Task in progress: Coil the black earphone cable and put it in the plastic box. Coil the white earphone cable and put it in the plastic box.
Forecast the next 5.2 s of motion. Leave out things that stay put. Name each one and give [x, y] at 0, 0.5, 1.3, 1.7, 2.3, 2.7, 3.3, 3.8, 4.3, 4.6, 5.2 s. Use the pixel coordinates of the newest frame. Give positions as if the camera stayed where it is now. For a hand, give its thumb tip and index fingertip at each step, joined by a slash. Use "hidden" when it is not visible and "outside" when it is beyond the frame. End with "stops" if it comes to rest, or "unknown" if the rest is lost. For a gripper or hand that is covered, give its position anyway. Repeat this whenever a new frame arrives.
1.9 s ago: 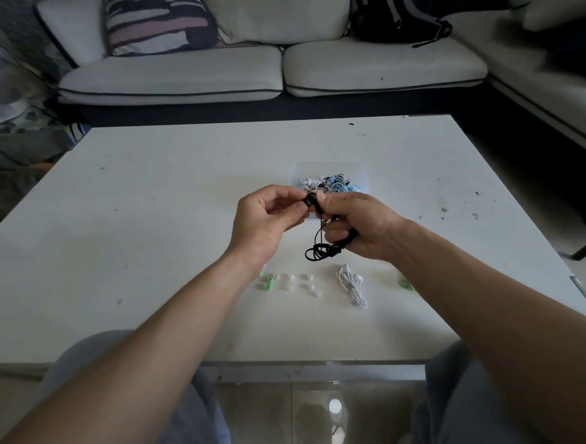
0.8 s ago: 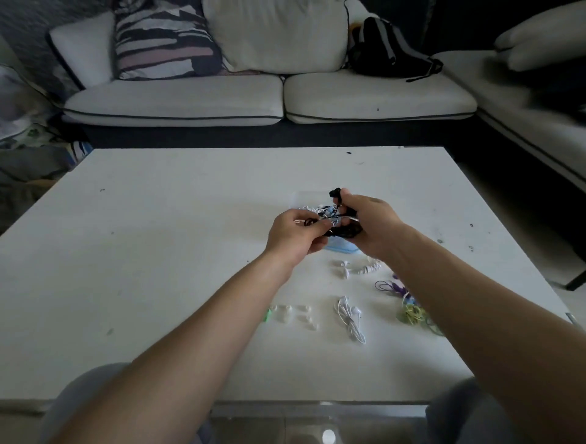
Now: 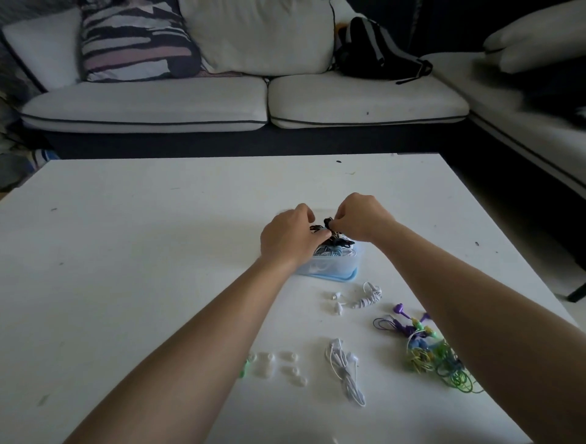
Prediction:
black earphones: [333, 237] [340, 237] [336, 281] stops
white coiled earphones: [363, 298] [363, 298] [363, 298] [361, 317] [359, 346] [364, 346] [337, 278] [310, 307] [313, 311] [311, 312] [318, 323]
clear silicone ear tip: [293, 371] [293, 371] [293, 371] [293, 371] [286, 351] [293, 321] [305, 262] [296, 258] [297, 261] [297, 266] [303, 274]
left hand: [326, 227]/[311, 220] [313, 224]/[328, 215] [290, 275]/[299, 276] [295, 359]/[300, 349] [290, 338]/[297, 338] [298, 314]/[303, 312] [305, 275]/[306, 258] [290, 268]/[293, 250] [291, 269]/[297, 252] [291, 273]/[296, 256] [298, 279]/[299, 263]
right hand: [333, 223]/[341, 231] [364, 220]/[339, 217] [336, 316]/[335, 292] [327, 314]/[321, 310] [363, 340]/[346, 331] [351, 334]/[347, 317] [331, 265]/[332, 255] [324, 263]/[316, 259] [315, 262]/[311, 267] [313, 265]/[308, 270] [318, 278]/[311, 279]

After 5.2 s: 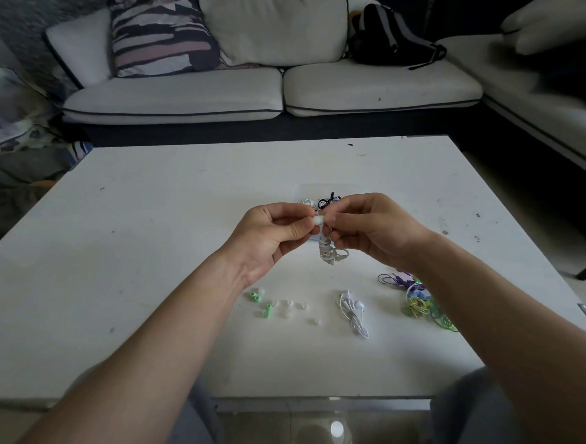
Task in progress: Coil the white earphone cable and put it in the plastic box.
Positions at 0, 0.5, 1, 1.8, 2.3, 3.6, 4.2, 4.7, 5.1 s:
clear silicone ear tip: [317, 221] [316, 221] [323, 209] hidden hidden hidden hidden hidden hidden
clear silicone ear tip: [288, 304] [288, 304] [288, 304] [288, 304] [288, 304] [306, 219] [310, 220] [312, 228] [314, 230]
left hand: [313, 225]/[313, 213] [312, 226]/[312, 215] [316, 221]/[326, 218] [313, 228]/[315, 211] [293, 290]/[298, 288] [302, 226]/[304, 212] [303, 225]/[309, 213] [310, 231]/[311, 220] [311, 233]/[313, 222]
right hand: [328, 222]/[323, 224] [328, 223]/[322, 224] [330, 212]/[325, 212] [324, 214]/[324, 217] [322, 236]/[322, 238] [319, 225]/[319, 224] [319, 222]/[319, 222] [322, 230]/[319, 229] [322, 232]/[319, 230]

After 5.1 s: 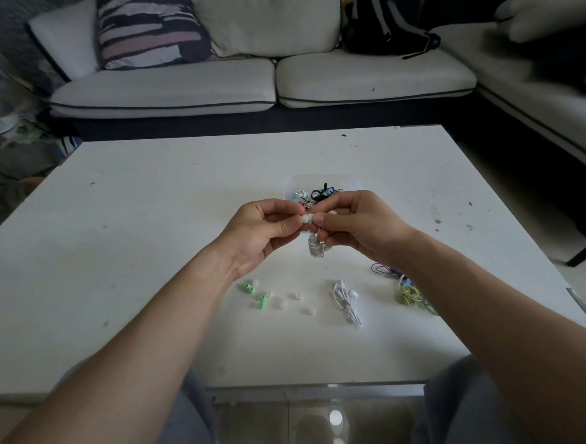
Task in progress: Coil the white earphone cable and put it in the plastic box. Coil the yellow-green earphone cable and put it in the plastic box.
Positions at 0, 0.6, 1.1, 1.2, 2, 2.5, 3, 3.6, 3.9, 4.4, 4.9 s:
white coiled earphones: [317, 242] [316, 243] [314, 219] [313, 216] [327, 193] stops
yellow-green earphones: [408, 295] [408, 295] [408, 295] [408, 295] [408, 295] [408, 295] [410, 286] [388, 264] [366, 244] [321, 233] [313, 234]
light blue earphones: [407, 282] [407, 282] [407, 282] [407, 282] [407, 282] [407, 282] [418, 281] [427, 251] [424, 274] hidden hidden
clear silicone ear tip: [305, 219] [306, 219] [317, 194] [318, 196] hidden hidden hidden hidden hidden hidden hidden
left hand: [302, 222]/[304, 211] [302, 223]/[303, 212] [324, 233]/[329, 228] [321, 230]/[321, 227] [315, 204]/[309, 189] [391, 265]/[393, 261] [410, 292]/[408, 281] [392, 267]/[385, 254] [368, 235]/[369, 228] [326, 242]/[322, 224] [261, 266]/[266, 261]
right hand: [314, 221]/[311, 219] [316, 222]/[311, 221] [327, 198]/[323, 201] [329, 200]/[327, 202] [355, 180]/[346, 186] [423, 267]/[420, 268] [428, 280]/[433, 279] [428, 243]/[431, 246] [402, 237]/[391, 228] [323, 212]/[321, 222] [314, 197]/[305, 210]

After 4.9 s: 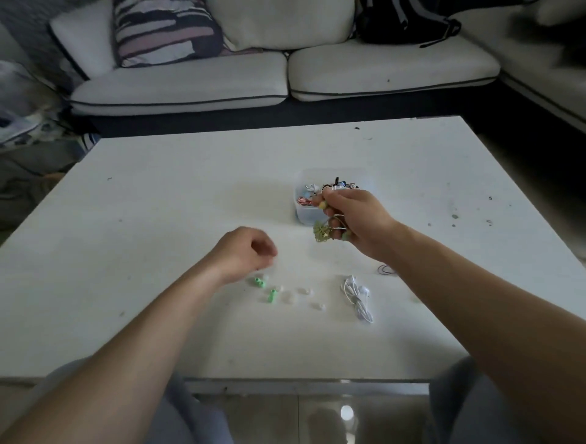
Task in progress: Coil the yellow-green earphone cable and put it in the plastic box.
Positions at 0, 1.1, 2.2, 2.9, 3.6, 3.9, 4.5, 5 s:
yellow-green earphones: [323, 229] [303, 238] [310, 230] [307, 232] [307, 236] stops
green silicone ear tip: [257, 279] hidden [299, 208] [300, 208] stops
left hand: [270, 260]/[275, 255] [271, 227]/[274, 217] [294, 217]/[299, 202] [296, 214]/[299, 202] stops
right hand: [324, 191]/[315, 204] [299, 213]/[295, 216] [308, 206]/[302, 210] [309, 208]/[303, 210] stops

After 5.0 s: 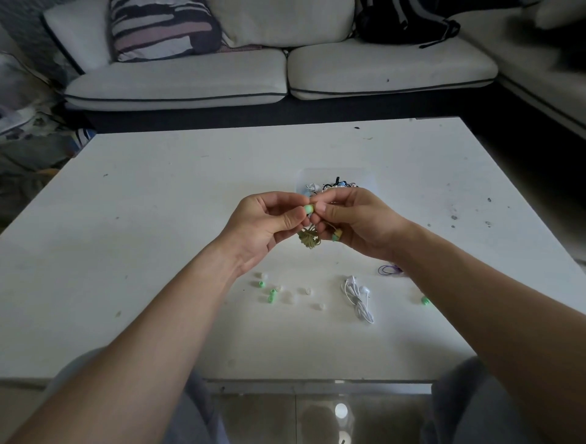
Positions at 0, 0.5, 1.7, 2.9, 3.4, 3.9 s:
yellow-green earphones: [310, 236] [313, 236] [318, 218] [306, 239] stops
green silicone ear tip: [308, 209] [308, 211] [315, 194] hidden [323, 230] [324, 232]
green silicone ear tip: [261, 284] [261, 284] hidden hidden hidden [291, 212]
left hand: [304, 214]/[307, 203] [306, 216]/[308, 206] [318, 228]/[314, 226] [263, 285]/[260, 281] [268, 253]/[270, 249] [288, 218]/[288, 207]
right hand: [316, 210]/[310, 211] [315, 213]/[312, 215] [320, 199]/[320, 199] [306, 206]/[302, 211] stops

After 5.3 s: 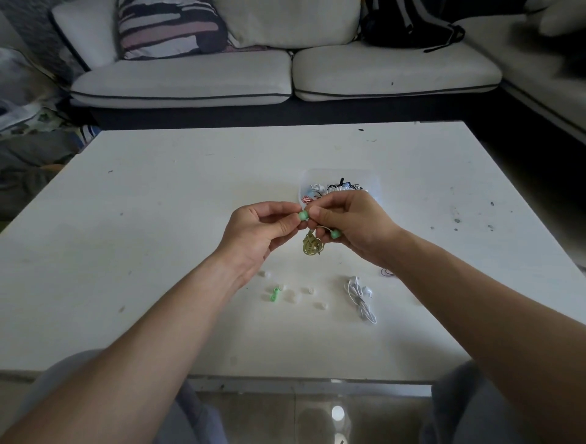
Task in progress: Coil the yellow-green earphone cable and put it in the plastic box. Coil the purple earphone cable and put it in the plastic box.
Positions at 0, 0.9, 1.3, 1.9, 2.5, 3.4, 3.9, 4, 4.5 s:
yellow-green earphones: [313, 243] [311, 246] [308, 238] [309, 198] [335, 181] [330, 186] stops
purple earphones: [387, 273] [387, 273] [387, 273] [387, 273] [387, 273] [387, 273] [414, 264] [415, 261] [392, 234]
green silicone ear tip: [335, 234] [337, 234] [334, 227] [345, 217] hidden hidden hidden hidden hidden
green silicone ear tip: [303, 216] [307, 216] [308, 203] [321, 195] hidden hidden hidden hidden hidden
left hand: [297, 220]/[299, 209] [300, 220]/[302, 210] [301, 202]/[305, 207] [321, 202]/[322, 199] [338, 179]/[329, 171] [375, 217]/[386, 216] [410, 275]/[410, 267] [414, 266]/[404, 262] [374, 223]/[377, 234]
right hand: [311, 215]/[307, 218] [311, 214]/[309, 218] [314, 204]/[308, 206] [330, 194]/[329, 195] [357, 175]/[352, 182] [408, 209]/[396, 213] [424, 276]/[413, 262] [421, 274]/[410, 257] [393, 249]/[382, 223]

